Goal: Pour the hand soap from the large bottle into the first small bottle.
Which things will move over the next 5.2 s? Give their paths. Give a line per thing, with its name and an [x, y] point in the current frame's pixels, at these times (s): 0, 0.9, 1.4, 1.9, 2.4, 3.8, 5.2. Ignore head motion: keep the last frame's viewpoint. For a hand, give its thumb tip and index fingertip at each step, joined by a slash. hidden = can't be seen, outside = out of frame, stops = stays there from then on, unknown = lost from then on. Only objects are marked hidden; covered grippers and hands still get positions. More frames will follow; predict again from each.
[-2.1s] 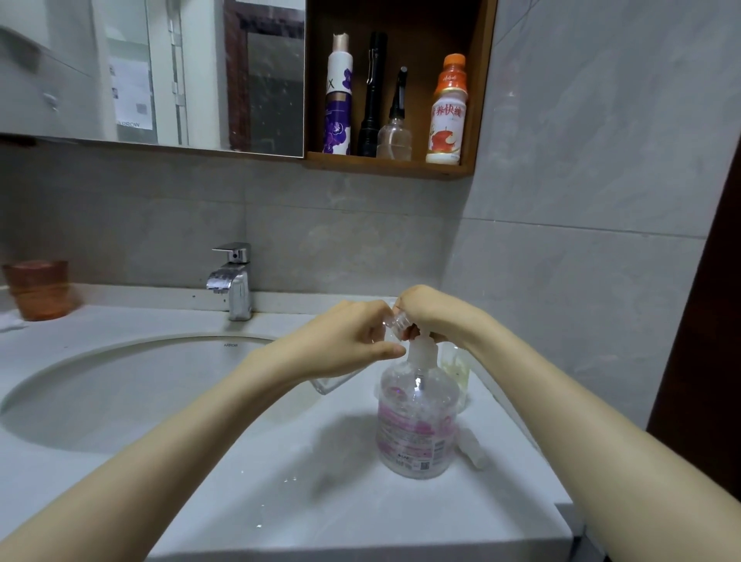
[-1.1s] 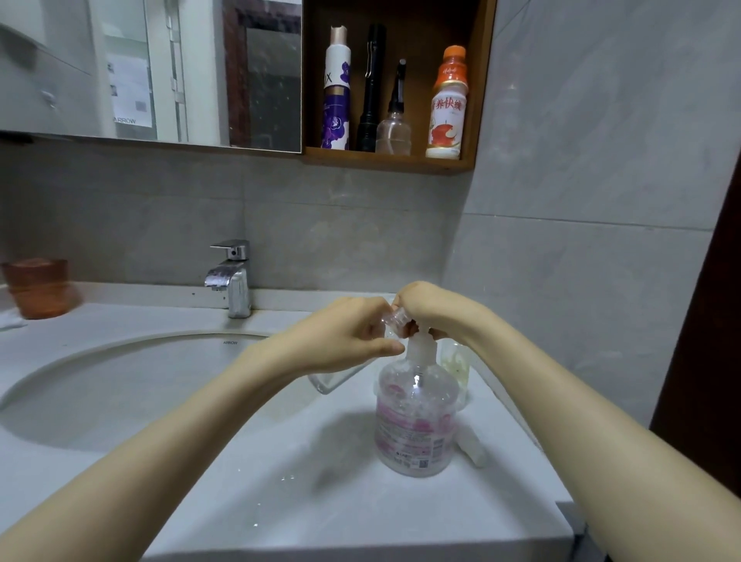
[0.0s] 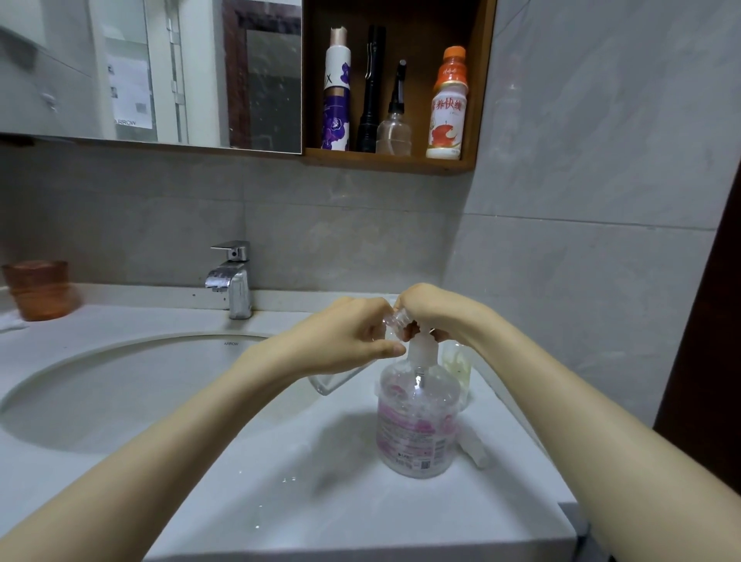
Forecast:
small clear plastic bottle: [358, 352] [355, 350] [363, 330] [367, 335] stops
left hand: [408, 345]/[390, 329] [406, 354]/[387, 314] [405, 345]/[393, 308] [407, 346]/[395, 311] stops
right hand: [394, 326]/[401, 333] [418, 317]/[422, 308] [388, 338]/[419, 308] [400, 340]/[420, 311] [397, 341]/[419, 319] [398, 347]/[418, 317] [399, 348]/[414, 314]

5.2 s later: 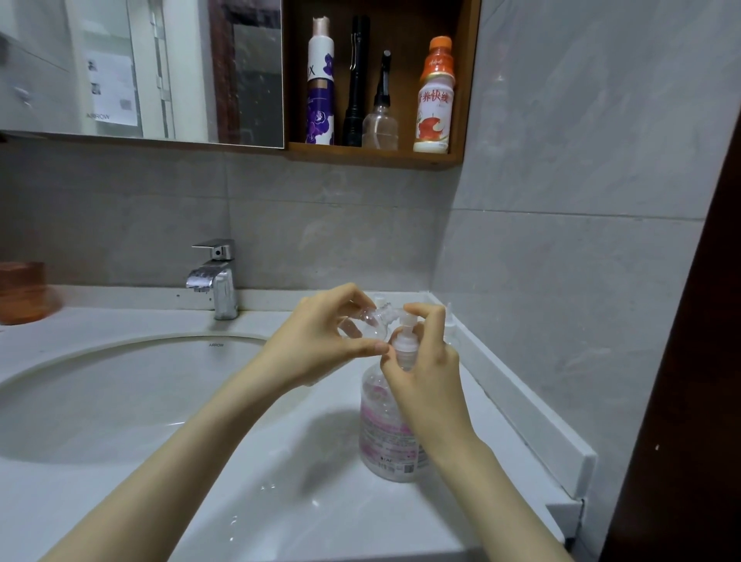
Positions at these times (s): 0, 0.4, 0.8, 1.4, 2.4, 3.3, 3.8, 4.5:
small clear plastic bottle: [348, 340] [347, 344] [346, 342] [344, 341] [345, 345] [345, 372] [345, 365] [355, 355]
left hand: [392, 347]/[375, 313] [391, 350]/[374, 320] [391, 349]/[372, 317] [389, 347]/[369, 317] [390, 350]/[369, 319] [378, 349]/[367, 328] [382, 345]/[375, 323] [388, 344]/[382, 320]
right hand: [382, 346]/[397, 311] [381, 342]/[400, 316] [382, 344]/[399, 313] [380, 337]/[396, 310] [385, 332]/[399, 313] [404, 267]/[392, 281] [386, 276]/[374, 289] [378, 337]/[369, 338]

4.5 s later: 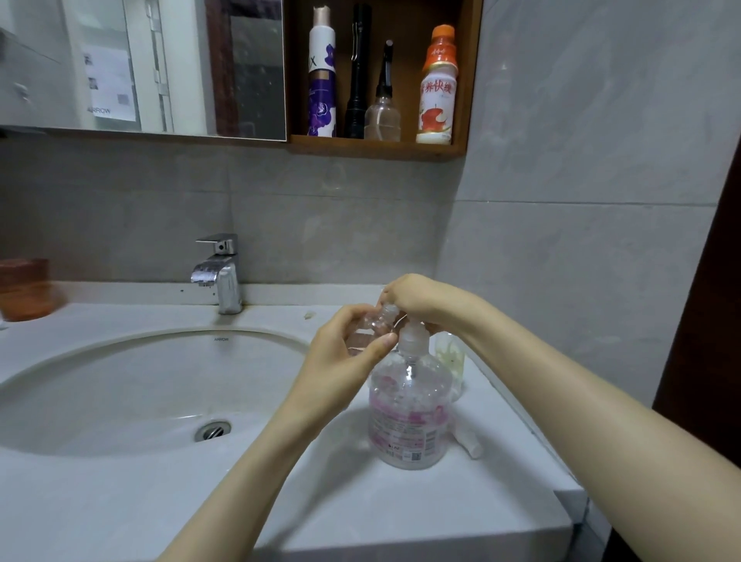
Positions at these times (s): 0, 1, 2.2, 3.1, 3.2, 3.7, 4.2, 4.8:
small clear plastic bottle: [362, 346] [355, 334] stops
right hand: [383, 329]/[375, 331] [389, 307]/[373, 324] [384, 312]/[385, 327] [384, 319]/[390, 322] [383, 315]/[389, 323] [385, 321]/[392, 324] stops

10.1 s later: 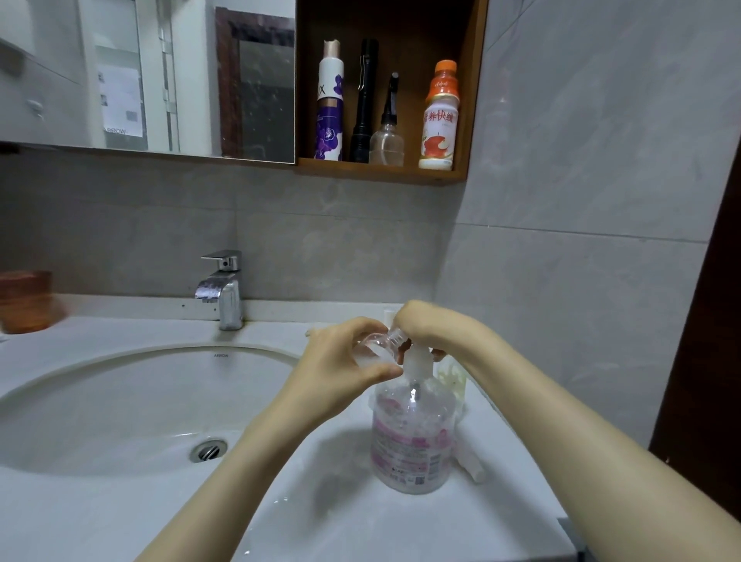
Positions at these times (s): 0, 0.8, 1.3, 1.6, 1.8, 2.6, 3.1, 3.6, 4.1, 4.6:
small clear plastic bottle: [364, 360] [363, 354] [364, 358] [363, 362] [365, 357] [366, 357] [362, 376] [351, 401] [352, 411] [350, 367]
left hand: [401, 364]/[390, 324] [402, 361]/[390, 321] [401, 365]/[391, 324] [400, 365]/[391, 326] [400, 363]/[392, 324] [401, 363]/[390, 324] [399, 370]/[379, 337] [362, 384]/[365, 364] [372, 406]/[369, 371] [390, 366]/[363, 339]
right hand: [386, 352]/[399, 355] [394, 342]/[404, 347] [388, 342]/[404, 347] [385, 353]/[402, 353] [390, 343]/[403, 350] [388, 342]/[406, 350] [411, 311]/[401, 314] [415, 310]/[408, 327] [415, 317]/[413, 328] [404, 304]/[402, 313]

